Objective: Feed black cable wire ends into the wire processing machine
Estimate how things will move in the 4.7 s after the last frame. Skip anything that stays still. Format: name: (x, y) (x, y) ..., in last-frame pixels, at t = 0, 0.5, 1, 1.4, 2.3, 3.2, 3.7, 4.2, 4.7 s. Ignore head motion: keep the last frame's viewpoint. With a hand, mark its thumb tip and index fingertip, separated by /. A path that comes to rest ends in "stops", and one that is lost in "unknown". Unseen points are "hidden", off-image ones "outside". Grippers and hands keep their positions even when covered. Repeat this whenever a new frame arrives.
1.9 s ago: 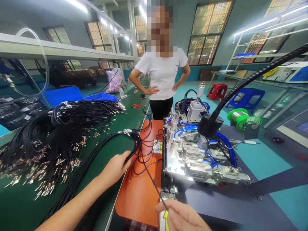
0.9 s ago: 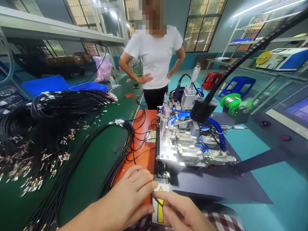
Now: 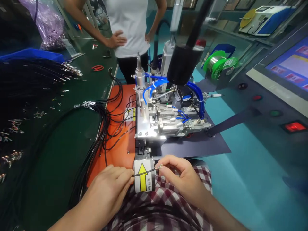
black cable with stripped wire ends: (105, 156) (110, 152) (111, 148) (110, 148) (113, 149) (113, 147) (112, 145) (112, 144) (111, 147)
left hand: (134, 181)/(136, 179) (155, 159)/(157, 161) (152, 156)/(154, 160) (152, 156)/(153, 156) (156, 155)/(154, 159) (157, 159)/(154, 163) (156, 159)/(153, 163) (157, 158)/(154, 163) (157, 160)/(152, 166)
right hand: (161, 167)/(158, 170) (164, 155)/(161, 158) (160, 152)/(160, 158) (153, 157)/(153, 162) (159, 158)/(158, 162) (162, 155)/(159, 160) (161, 157)/(159, 162) stops

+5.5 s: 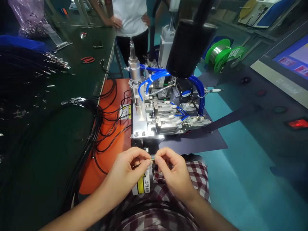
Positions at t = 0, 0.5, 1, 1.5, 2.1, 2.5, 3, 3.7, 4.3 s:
left hand: (150, 161)/(148, 161) (135, 156)/(144, 150) stops
right hand: (156, 156)/(156, 161) (150, 147)/(151, 152) stops

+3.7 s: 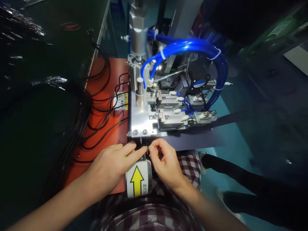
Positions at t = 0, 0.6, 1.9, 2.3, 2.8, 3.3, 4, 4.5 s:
black cable with stripped wire ends: (84, 162) (84, 162) (81, 162) (81, 161) (81, 161) (79, 163) (84, 162) (82, 153)
left hand: (130, 156)/(146, 149) (130, 155)/(144, 149) (131, 154)/(140, 150) (130, 156)/(139, 151) (131, 155)/(140, 151) (124, 160)/(136, 153) (134, 159)/(145, 150) (115, 176)/(118, 154)

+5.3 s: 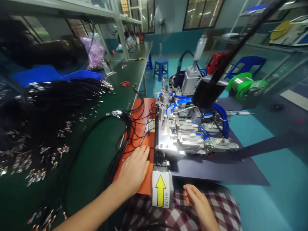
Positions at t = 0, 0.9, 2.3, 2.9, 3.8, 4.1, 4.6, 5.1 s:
black cable with stripped wire ends: (127, 152) (137, 152) (137, 152) hidden hidden hidden hidden hidden
black cable with stripped wire ends: hidden hidden (128, 175) (132, 166) (135, 160) stops
left hand: (146, 161)/(148, 148) (117, 168)/(125, 167) (136, 124)/(131, 117) (168, 182)/(166, 181) (170, 166)/(172, 162) (169, 166)/(172, 163) (170, 170)/(171, 167) (170, 170)/(169, 165)
right hand: (186, 184)/(182, 189) (204, 184)/(203, 189) (167, 185)/(167, 188) (175, 172)/(175, 177) (176, 167)/(176, 176) (174, 169)/(174, 176) (173, 171)/(173, 175) (175, 169)/(175, 175)

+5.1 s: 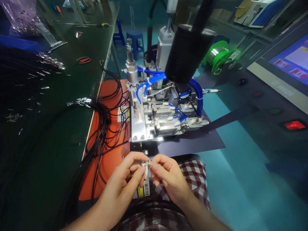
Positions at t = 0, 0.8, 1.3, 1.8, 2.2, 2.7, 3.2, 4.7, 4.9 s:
left hand: (146, 168)/(145, 160) (146, 161)/(144, 168) (149, 164)/(146, 168) (150, 164)/(147, 168) (150, 170)/(146, 175) (149, 167)/(146, 173) (149, 168)/(145, 173) (147, 162)/(143, 169) (148, 163)/(144, 170)
right hand: (152, 164)/(152, 170) (147, 170)/(148, 175) (152, 162)/(152, 168) (151, 166)/(152, 171) (150, 166)/(151, 171) (152, 163)/(150, 167) (148, 166)/(150, 170) (149, 166)/(149, 168) (148, 166)/(147, 165)

